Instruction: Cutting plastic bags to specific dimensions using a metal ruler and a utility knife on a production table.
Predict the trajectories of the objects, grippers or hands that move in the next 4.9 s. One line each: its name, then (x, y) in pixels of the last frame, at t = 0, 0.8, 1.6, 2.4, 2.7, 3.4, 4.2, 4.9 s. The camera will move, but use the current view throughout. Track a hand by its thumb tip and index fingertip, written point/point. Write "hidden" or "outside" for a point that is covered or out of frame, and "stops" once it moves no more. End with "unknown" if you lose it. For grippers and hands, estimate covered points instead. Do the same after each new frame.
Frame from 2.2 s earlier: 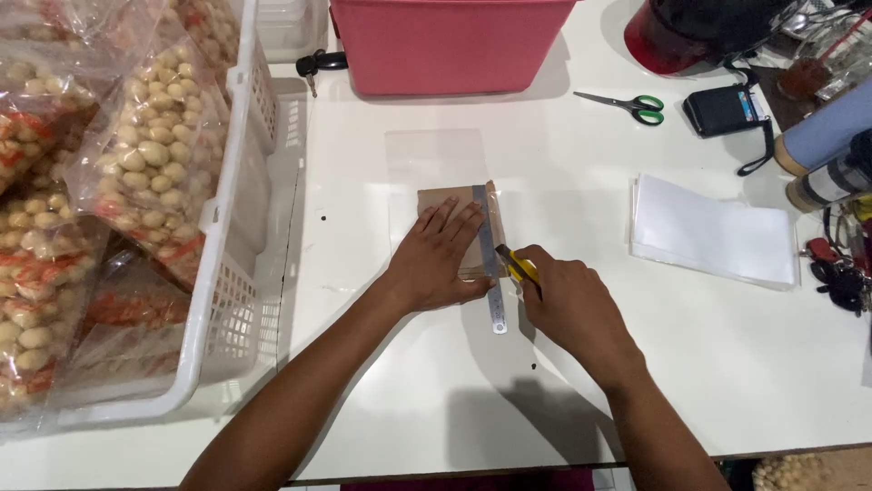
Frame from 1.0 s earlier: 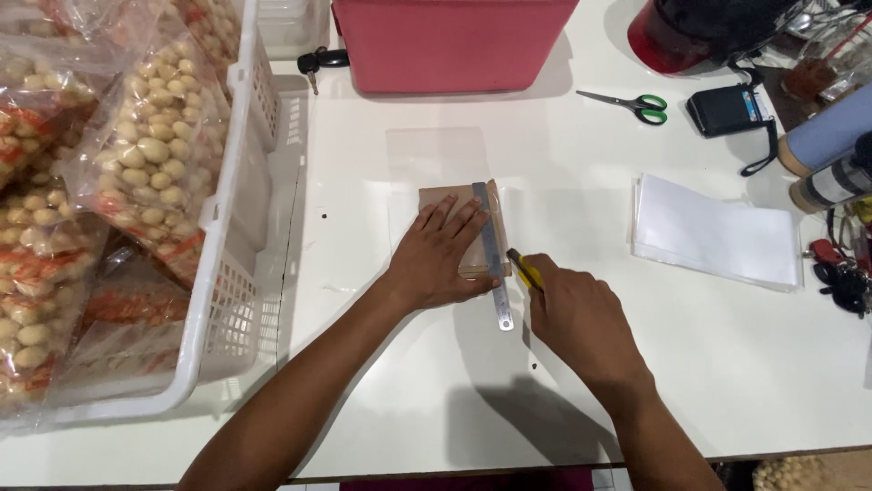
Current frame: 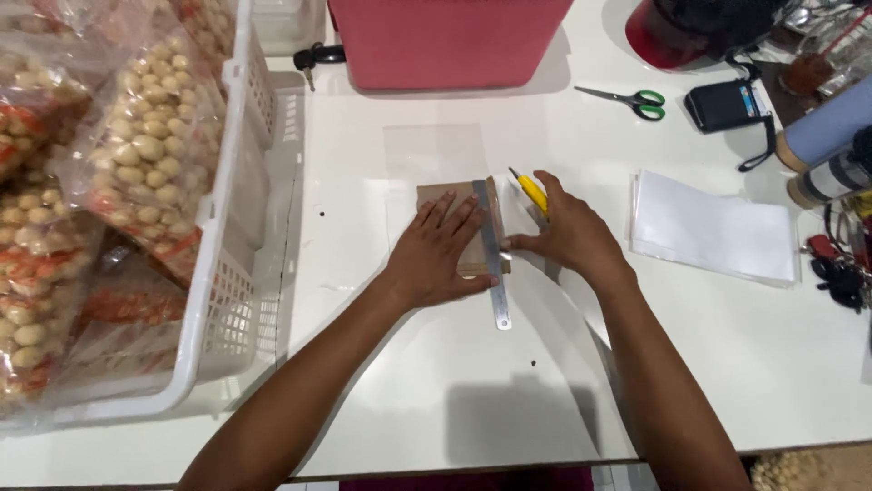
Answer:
yellow utility knife: (540, 200) (555, 199) (552, 203) (574, 213) stops
metal ruler: (492, 255) (491, 248) (503, 281) stops
short clear plastic bag: (437, 229) (437, 225) (440, 234) (464, 227) (437, 215) (431, 216) (473, 214) (473, 205)
long clear plastic bag: (561, 232) (562, 223) (584, 216) stops
left hand: (495, 281)/(482, 213) (497, 272)/(482, 204) (443, 277)/(451, 263) (486, 238)/(476, 205) (516, 321)/(518, 262) (411, 322)/(481, 290) (443, 203)/(449, 200) (425, 187)/(437, 203)
right hand: (505, 249)/(537, 179) (541, 206)/(556, 181) (548, 212)/(558, 191) (482, 220)/(477, 214) (490, 217)/(483, 209) (489, 214)/(485, 206) (505, 204)/(511, 201) (518, 194)/(516, 199)

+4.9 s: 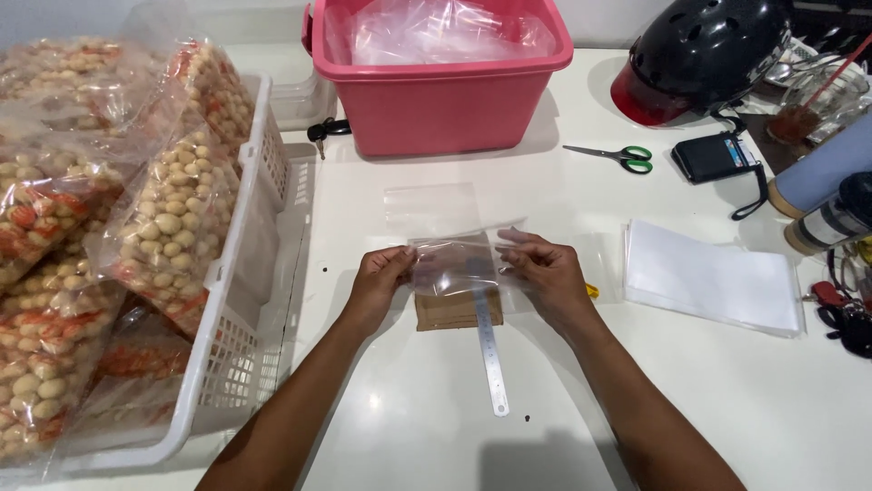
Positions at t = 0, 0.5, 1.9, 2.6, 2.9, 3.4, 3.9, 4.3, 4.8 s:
short clear plastic bag: (461, 262) (465, 257) (467, 245) (473, 252) (488, 234) (468, 251) (460, 264) (461, 258) (459, 257)
left hand: (414, 247)/(425, 262) (422, 250)/(431, 260) (415, 250)/(412, 239) (387, 240)/(384, 232) (382, 244)/(389, 238) (426, 247)/(438, 255) (434, 263)/(436, 256) (432, 265)/(428, 257) (443, 276)/(442, 258)
right hand: (502, 251)/(500, 255) (517, 239)/(509, 252) (508, 245)/(502, 251) (524, 239)/(517, 250) (534, 233)/(527, 242) (514, 243)/(502, 244) (508, 247)/(493, 247) (508, 246)/(493, 244) (496, 267)/(486, 254)

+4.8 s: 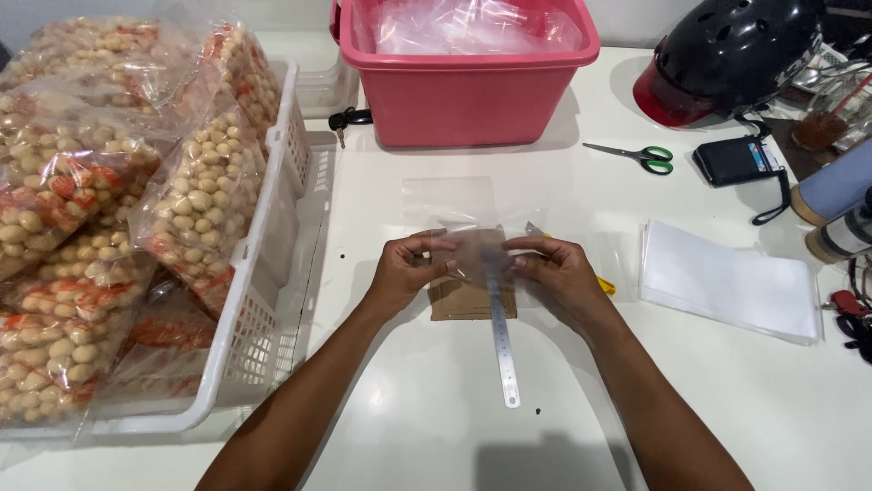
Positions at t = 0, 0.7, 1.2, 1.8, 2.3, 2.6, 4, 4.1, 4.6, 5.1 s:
short clear plastic bag: (477, 248) (484, 255) (484, 253) (482, 264) (480, 258) (484, 249) (484, 290) (485, 296) (478, 283) (484, 259)
left hand: (461, 266)/(461, 248) (464, 283)/(465, 264) (450, 248)/(427, 246) (451, 255)/(441, 249) (457, 260)/(443, 251) (450, 254)/(419, 240) (469, 263)/(467, 252) (474, 274)/(472, 262) (452, 251)/(453, 244) (459, 256)/(452, 230)
right hand: (513, 259)/(504, 247) (509, 271)/(500, 263) (524, 273)/(506, 273) (511, 265)/(497, 249) (500, 267)/(500, 253) (509, 261)/(533, 237) (494, 277)/(503, 248) (495, 282)/(496, 264) (529, 261)/(529, 254) (514, 262)/(521, 237)

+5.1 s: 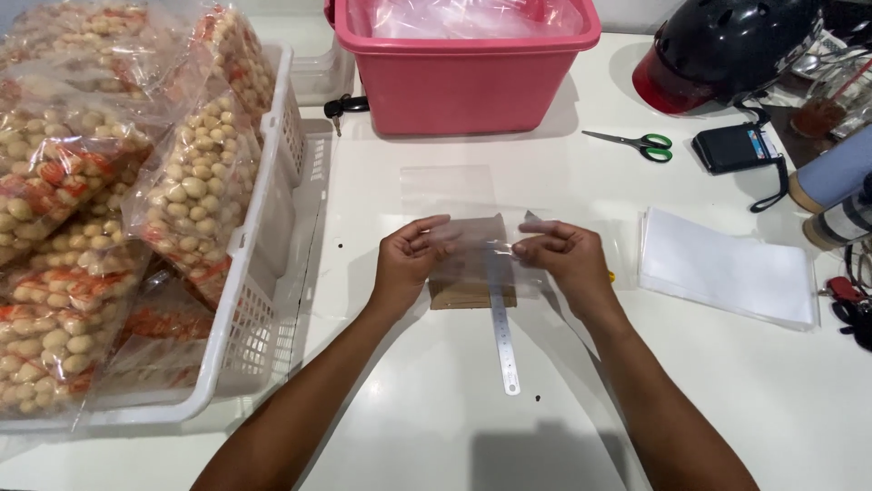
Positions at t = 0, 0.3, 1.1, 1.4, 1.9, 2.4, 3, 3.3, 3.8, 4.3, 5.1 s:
metal ruler: (500, 315) (500, 315) (500, 315) (500, 315) (500, 315) (500, 315) (500, 315) (500, 320) (501, 352) (500, 346) (517, 373)
short clear plastic bag: (484, 248) (497, 239) (481, 213) (489, 225) (533, 31) (494, 7) hidden hidden hidden hidden hidden
long clear plastic bag: (583, 255) (583, 255) (583, 255) (583, 255) (583, 255) (583, 255) (583, 255) (584, 256) (578, 257) (573, 255) (527, 260)
stack of whitish plastic bags: (729, 267) (729, 267) (729, 267) (729, 267) (729, 267) (729, 267) (729, 267) (729, 267) (729, 267) (729, 267) (711, 272)
left hand: (459, 246)/(451, 219) (464, 254)/(461, 243) (451, 241)/(450, 235) (461, 253)/(461, 244) (458, 267)/(468, 262) (460, 279)/(469, 275) (487, 303)/(477, 247) (495, 320)/(500, 280) (491, 323)/(482, 313) (466, 290)/(467, 255) (475, 298)/(466, 245)
right hand: (514, 252)/(521, 227) (523, 245)/(529, 222) (537, 226)/(535, 222) (533, 225)/(539, 200) (579, 16)/(611, 13) outside (510, 292)/(503, 254) (498, 299)/(498, 260) (518, 308)/(510, 250) (545, 264)/(536, 245) (477, 292)/(476, 268)

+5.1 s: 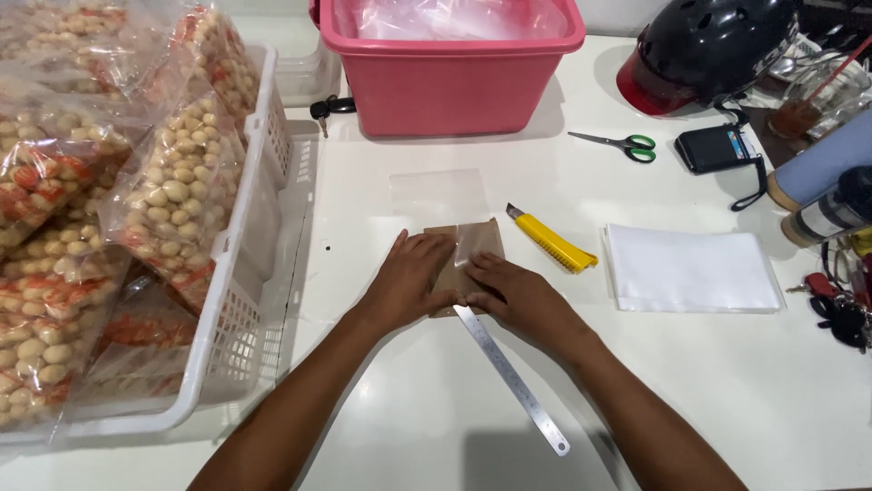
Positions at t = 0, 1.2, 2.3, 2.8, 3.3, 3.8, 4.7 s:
yellow utility knife: (552, 240) (540, 239) (528, 234) (528, 234) (528, 225) (543, 221) (548, 227)
metal ruler: (508, 376) (508, 376) (508, 376) (508, 376) (508, 376) (508, 376) (531, 372)
long clear plastic bag: (515, 259) (481, 254) (461, 255) stops
stack of whitish plastic bags: (694, 269) (660, 259) (639, 254) stops
left hand: (465, 297)/(455, 245) (463, 310)/(447, 227) (454, 301)/(418, 205) (463, 272)/(468, 237) (465, 275)/(475, 254) (473, 277)/(482, 253) (469, 277)/(482, 249)
right hand: (466, 292)/(465, 268) (473, 288)/(470, 247) (466, 289)/(462, 245) (467, 287)/(463, 251) (518, 255)/(515, 237) (534, 249)/(530, 234) (534, 386)/(538, 373)

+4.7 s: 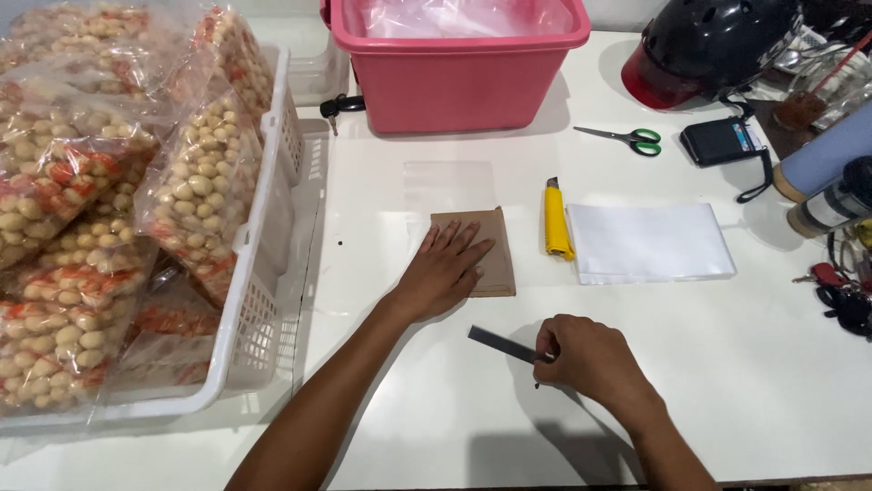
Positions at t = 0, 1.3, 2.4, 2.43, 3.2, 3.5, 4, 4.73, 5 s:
yellow utility knife: (556, 220) (556, 220) (556, 210) (557, 210) (532, 232) (524, 238) (522, 237) (548, 300) (529, 240)
metal ruler: (542, 359) (501, 274) stops
left hand: (479, 269)/(491, 242) (490, 259)/(491, 235) (503, 284)/(498, 234) (503, 284)/(498, 234) (507, 291)/(500, 230) (507, 295)/(498, 231) stops
right hand: (545, 373)/(549, 361) (498, 272)/(500, 251) (549, 232)/(570, 203) (550, 232)/(570, 203) (530, 242)/(529, 218) (527, 257)/(524, 231) (526, 254)/(521, 226) (560, 329)/(543, 288) (540, 260)/(536, 230)

